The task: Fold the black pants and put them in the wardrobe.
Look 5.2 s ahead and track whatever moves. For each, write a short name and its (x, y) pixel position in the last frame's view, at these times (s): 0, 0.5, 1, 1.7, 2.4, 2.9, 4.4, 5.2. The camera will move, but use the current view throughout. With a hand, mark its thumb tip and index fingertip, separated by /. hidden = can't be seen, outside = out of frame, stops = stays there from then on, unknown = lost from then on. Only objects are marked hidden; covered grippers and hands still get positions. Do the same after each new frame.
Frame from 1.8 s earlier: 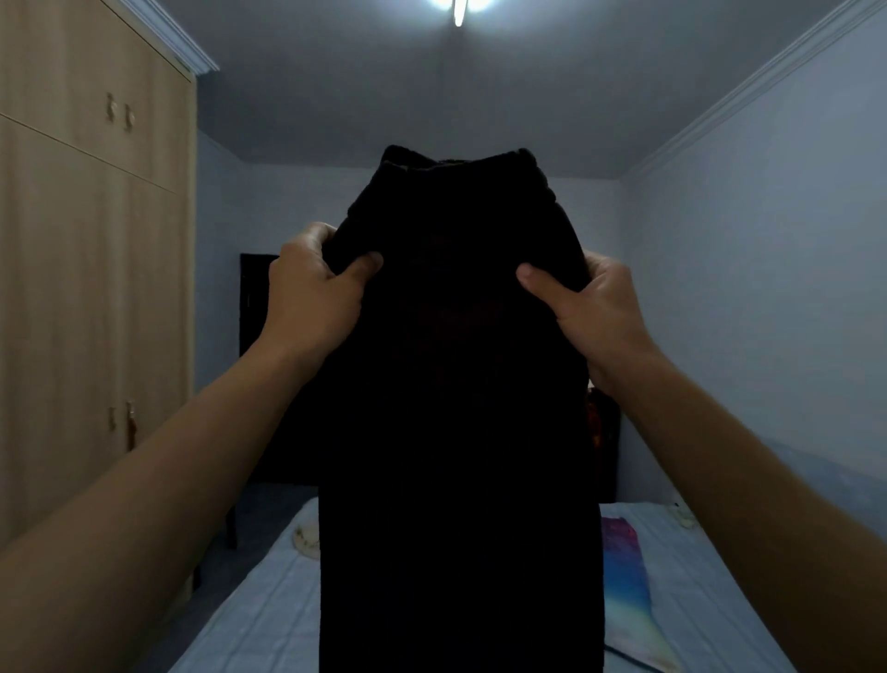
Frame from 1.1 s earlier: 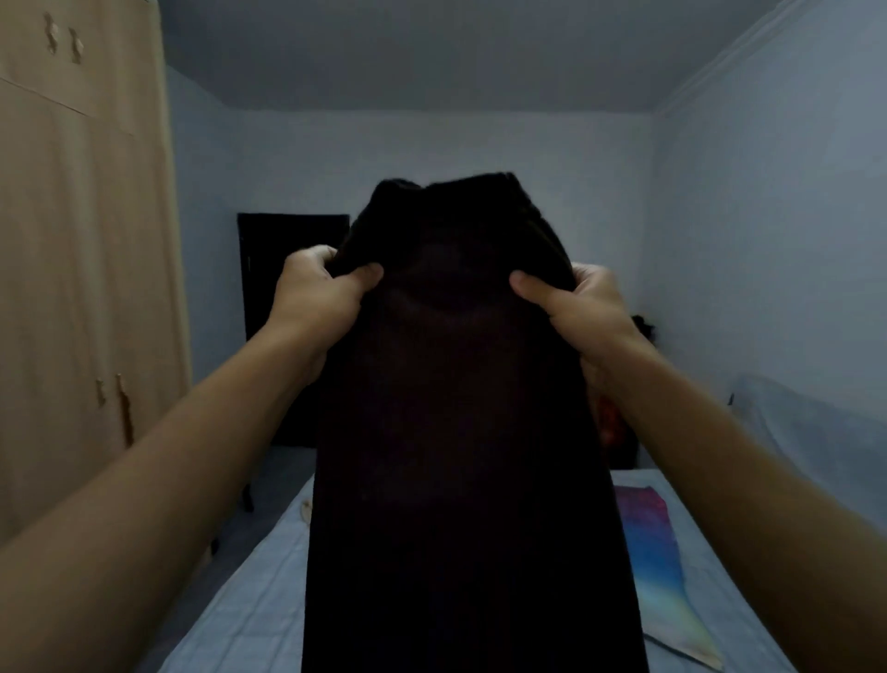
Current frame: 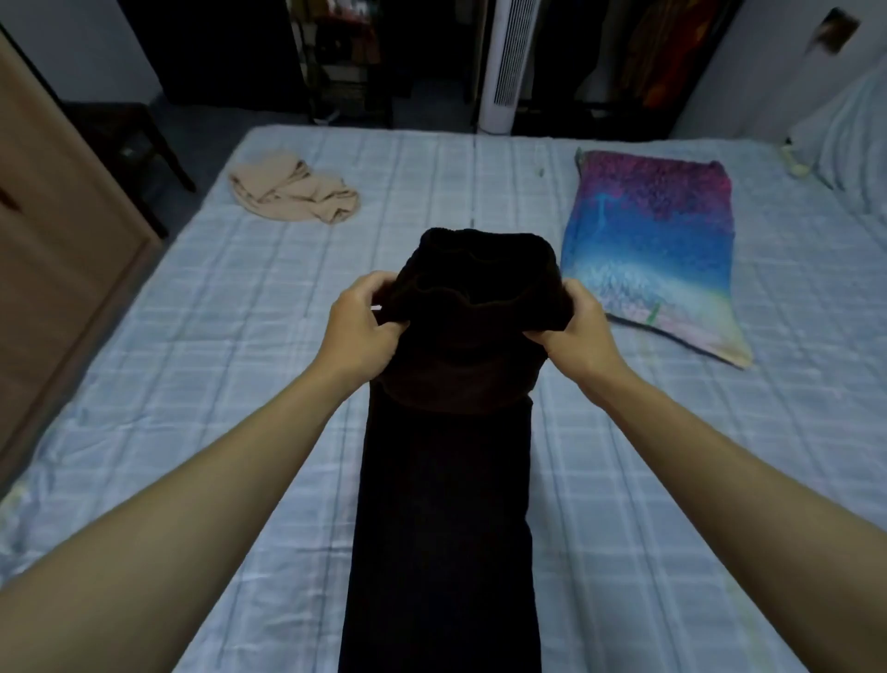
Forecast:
black pants: (450, 444) (444, 578) (451, 579) (464, 586) (450, 601) (421, 590) (423, 635) outside
left hand: (412, 318)/(414, 289) (400, 548)/(422, 510) (406, 647)/(421, 627) outside/(425, 649) (420, 669)/(386, 621) outside/(327, 641) outside outside
right hand: (522, 326)/(537, 298) (542, 533)/(535, 509) (532, 629)/(519, 608) outside/(520, 651) outside/(516, 621) outside/(483, 634) outside outside

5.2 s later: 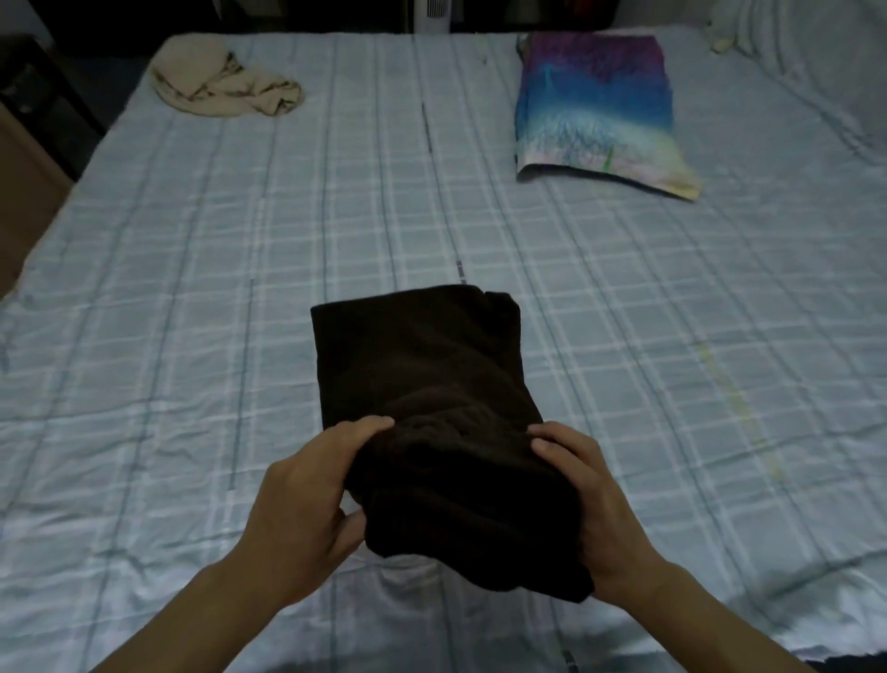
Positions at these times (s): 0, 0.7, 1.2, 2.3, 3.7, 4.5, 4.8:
black pants: (443, 437) (428, 314) (411, 320) (411, 317) (391, 281) hidden hidden
left hand: (383, 494)/(395, 422) (386, 272)/(368, 231) (402, 289)/(398, 271) (421, 377)/(412, 324) (348, 357)/(353, 282) unknown
right hand: (511, 506)/(537, 423) (459, 273)/(497, 245) (417, 296)/(429, 264) (422, 301)/(430, 268) (436, 317)/(416, 266) unknown

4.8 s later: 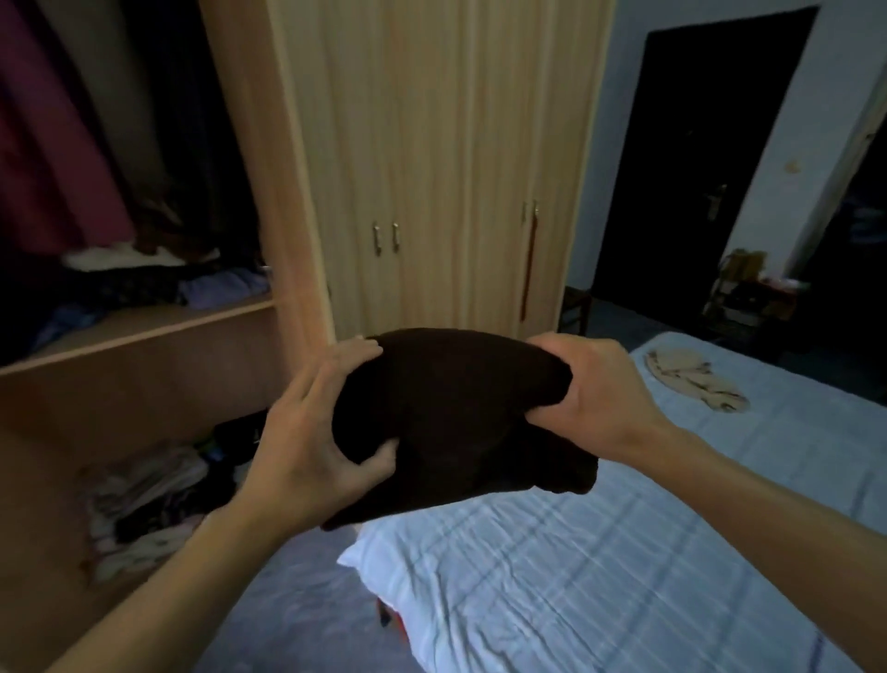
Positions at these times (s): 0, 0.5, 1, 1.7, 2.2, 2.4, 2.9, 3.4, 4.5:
black pants: (455, 420) (375, 377) (244, 343) (151, 304) (156, 277) (152, 282) (165, 297) (168, 299) (172, 296)
right hand: (521, 411)/(518, 360) (447, 363)/(446, 338) (299, 319)/(273, 283) (179, 267)/(190, 236) (168, 272)/(183, 230) (159, 269)/(177, 232) (167, 283)/(178, 257) (160, 306)/(173, 267) (176, 325)/(178, 284)

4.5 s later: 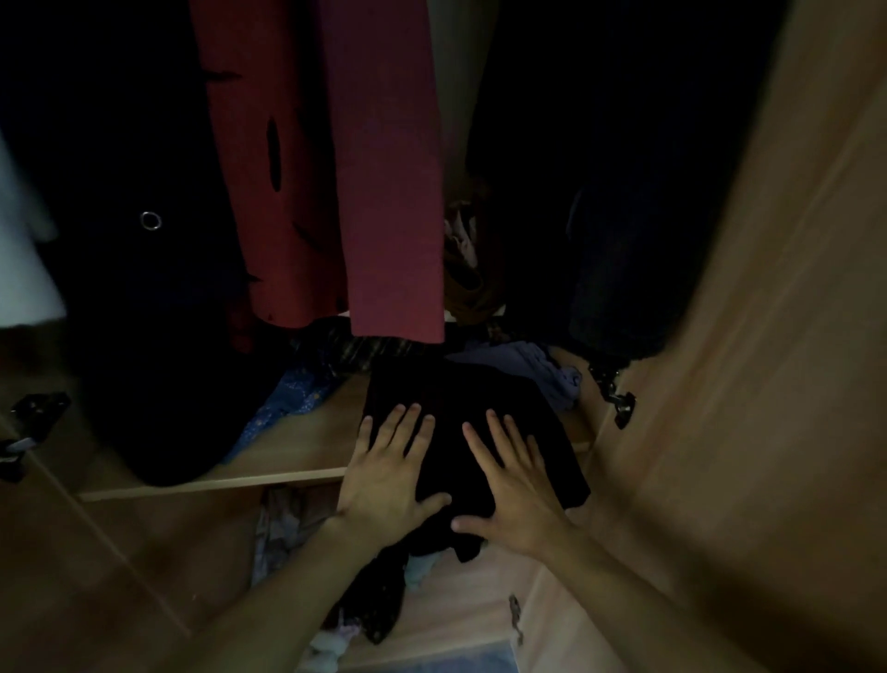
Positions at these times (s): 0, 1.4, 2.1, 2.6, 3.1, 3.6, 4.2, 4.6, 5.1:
black pants: (455, 444) (451, 430) (447, 418) (446, 409) (461, 398) (465, 382) (462, 390) stops
left hand: (449, 494)/(426, 414) (391, 532)/(428, 450) (405, 527)/(425, 429) (403, 509)/(422, 430) (409, 462)/(433, 413) (428, 449)/(441, 389) (436, 469)/(430, 399) (489, 519)/(496, 448) outside
right hand: (449, 523)/(470, 422) (452, 557)/(458, 447) (456, 485)/(448, 403) (451, 519)/(453, 425) (469, 482)/(472, 417) (486, 445)/(477, 384) (464, 452)/(491, 388) (541, 530)/(570, 450) outside

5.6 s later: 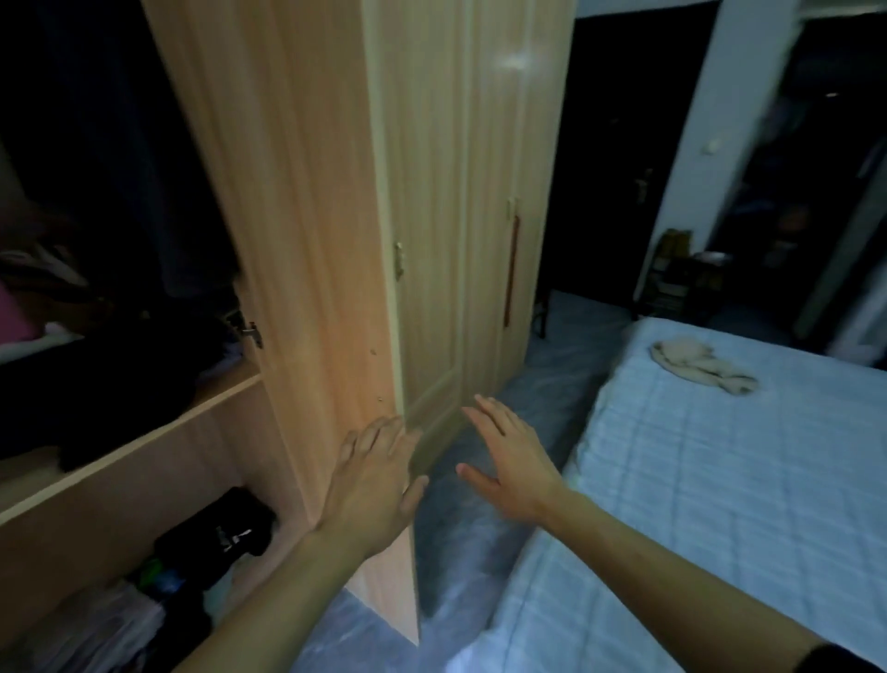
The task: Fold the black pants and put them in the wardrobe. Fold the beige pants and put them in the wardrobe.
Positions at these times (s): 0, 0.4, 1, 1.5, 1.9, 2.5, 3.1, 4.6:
beige pants: (700, 365) (700, 365) (700, 365) (700, 365) (700, 365) (700, 365) (700, 365) (682, 372)
left hand: (421, 478)/(415, 432) (499, 491)/(490, 445) (627, 426)/(617, 391) (629, 390)/(627, 369) (660, 387)/(657, 369) (668, 352)/(666, 338) (664, 351)/(665, 342) (668, 394)/(674, 387)
right hand: (457, 462)/(470, 403) (561, 483)/(581, 428) (677, 426)/(704, 384) (690, 406)/(720, 380) (720, 391)/(750, 369) (719, 358)/(747, 339) (691, 356)/(712, 347) (672, 395)/(681, 390)

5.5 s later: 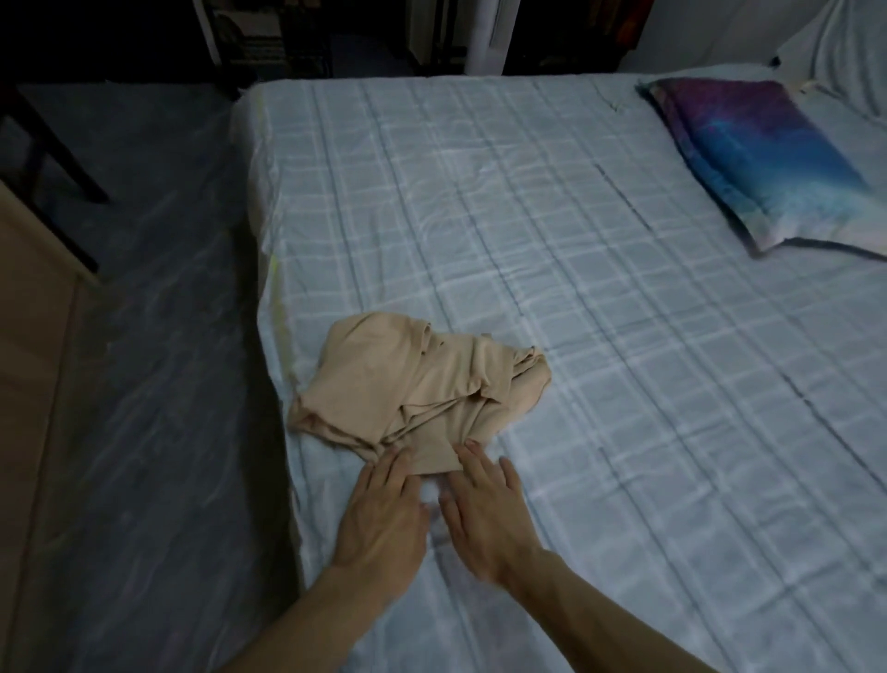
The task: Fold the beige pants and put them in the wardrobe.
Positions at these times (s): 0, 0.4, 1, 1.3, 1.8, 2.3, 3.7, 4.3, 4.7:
beige pants: (416, 389) (496, 591) outside outside outside outside hidden hidden hidden
left hand: (430, 518)/(416, 477) outside/(485, 646) outside outside outside outside unknown
right hand: (447, 491)/(441, 455) outside/(512, 638) outside outside outside/(583, 645) outside unknown

